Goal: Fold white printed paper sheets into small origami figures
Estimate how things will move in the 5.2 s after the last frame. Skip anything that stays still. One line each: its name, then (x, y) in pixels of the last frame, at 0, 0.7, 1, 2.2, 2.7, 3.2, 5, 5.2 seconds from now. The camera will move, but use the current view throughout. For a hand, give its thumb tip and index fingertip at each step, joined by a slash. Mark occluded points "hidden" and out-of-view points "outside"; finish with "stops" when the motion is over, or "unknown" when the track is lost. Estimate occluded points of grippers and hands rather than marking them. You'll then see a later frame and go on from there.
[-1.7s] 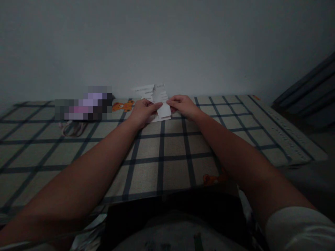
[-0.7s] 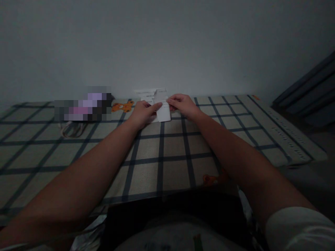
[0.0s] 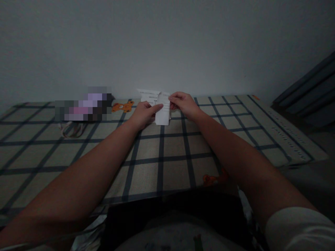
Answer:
white printed paper sheet: (157, 101) (157, 102) (156, 99) (152, 95) (162, 109) (166, 108) (165, 114) (163, 121)
left hand: (164, 105)/(163, 107) (163, 104)/(161, 107) (160, 101)/(159, 105) (157, 97)/(154, 102) (159, 100)/(158, 97) (164, 107)/(160, 103) (161, 102)/(159, 105) unknown
right hand: (168, 98)/(170, 101) (169, 92)/(171, 100) (165, 102)/(167, 106) (166, 109)/(165, 108) (173, 98)/(171, 97) (171, 91)/(169, 92) (167, 104)/(170, 106) (164, 111)/(166, 112)

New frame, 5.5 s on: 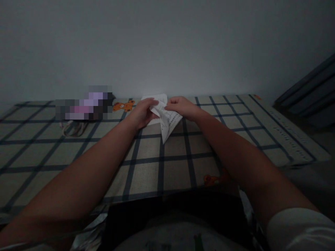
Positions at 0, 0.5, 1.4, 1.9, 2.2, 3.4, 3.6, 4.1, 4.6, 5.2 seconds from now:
white printed paper sheet: (166, 120) (170, 123) (171, 121) (163, 114) (160, 112) (170, 120) (170, 120) (170, 120) (166, 108) (164, 102)
left hand: (159, 103)/(159, 104) (165, 108)/(161, 109) (161, 106)/(158, 107) (150, 99)/(147, 101) (147, 98)/(145, 99) (157, 103)/(157, 104) (158, 103)/(158, 104) (153, 100)/(155, 102) (165, 105)/(163, 111) (165, 108)/(164, 108)
right hand: (164, 109)/(170, 110) (166, 104)/(167, 106) (167, 107)/(167, 110) (171, 107)/(173, 110) (174, 108)/(176, 110) (167, 107)/(169, 110) (167, 108)/(169, 110) (167, 107)/(169, 110) (170, 96)/(173, 98) (175, 90)/(172, 91)

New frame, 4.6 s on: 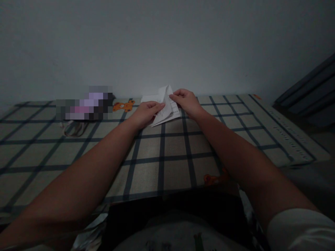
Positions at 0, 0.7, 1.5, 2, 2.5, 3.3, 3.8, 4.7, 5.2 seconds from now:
white printed paper sheet: (166, 108) (164, 102) (156, 120) (159, 126) (159, 128) (158, 130) (158, 127) (156, 124) (158, 123)
right hand: (170, 96)/(173, 98) (175, 90)/(172, 91) (169, 103)/(169, 102) (167, 103)/(168, 104) (166, 104)/(165, 105) (164, 107)/(164, 107) (165, 106)/(165, 106) (165, 107)/(164, 104) (165, 104)/(167, 104)

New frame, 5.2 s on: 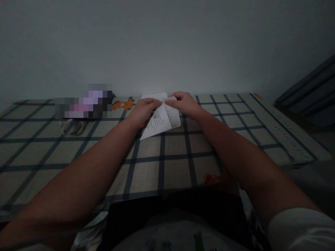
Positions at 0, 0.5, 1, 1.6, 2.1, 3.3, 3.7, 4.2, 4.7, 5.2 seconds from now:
white printed paper sheet: (158, 122) (158, 118) (159, 116) (158, 113) (160, 112) (160, 104) (158, 106) (157, 105) (151, 99) (155, 100)
narrow white paper strip: (173, 114) (172, 109) (173, 107) (171, 104) (171, 99) (171, 92) (169, 91) (168, 92) (188, 79) (183, 94)
right hand: (166, 103)/(167, 103) (168, 102)/(167, 101) (168, 100)/(169, 101) (168, 101)/(169, 101) (169, 98)/(170, 100) (170, 92)/(172, 96) (173, 89)/(176, 96) (172, 88)/(174, 95) (190, 78)/(187, 86) (187, 94)/(186, 90)

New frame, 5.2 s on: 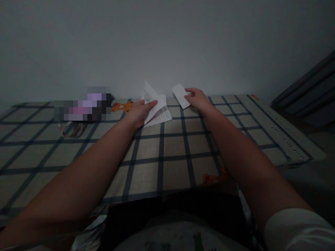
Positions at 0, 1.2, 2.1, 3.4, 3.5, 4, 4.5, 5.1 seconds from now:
white printed paper sheet: (153, 102) (153, 99) (164, 98) (163, 98) (165, 100) (161, 102) stops
narrow white paper strip: (181, 96) (175, 108) (177, 112) stops
left hand: (158, 103)/(159, 102) (157, 100)/(159, 100) (165, 109)/(164, 99) (153, 98)/(154, 99) (155, 96)/(157, 99) (161, 103)/(158, 98) stops
right hand: (185, 96)/(184, 92) (177, 100)/(181, 104) (164, 92)/(169, 102) (163, 105)/(167, 110) (164, 99)/(173, 109) (166, 97)/(168, 95) (165, 97)/(169, 102) (167, 94)/(168, 102)

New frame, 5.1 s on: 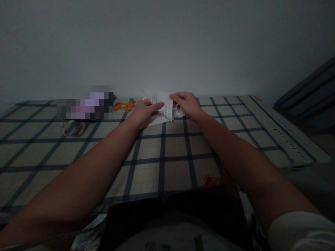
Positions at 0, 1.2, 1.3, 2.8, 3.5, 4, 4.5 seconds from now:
left hand: (164, 104)/(163, 103) (163, 101)/(161, 105) (162, 101)/(161, 104) (155, 94)/(153, 98) (150, 93)/(147, 94) (148, 91)/(147, 90) (144, 86)/(149, 94)
right hand: (169, 94)/(170, 102) (174, 89)/(178, 101) (174, 89)/(178, 101) (172, 93)/(176, 104) stops

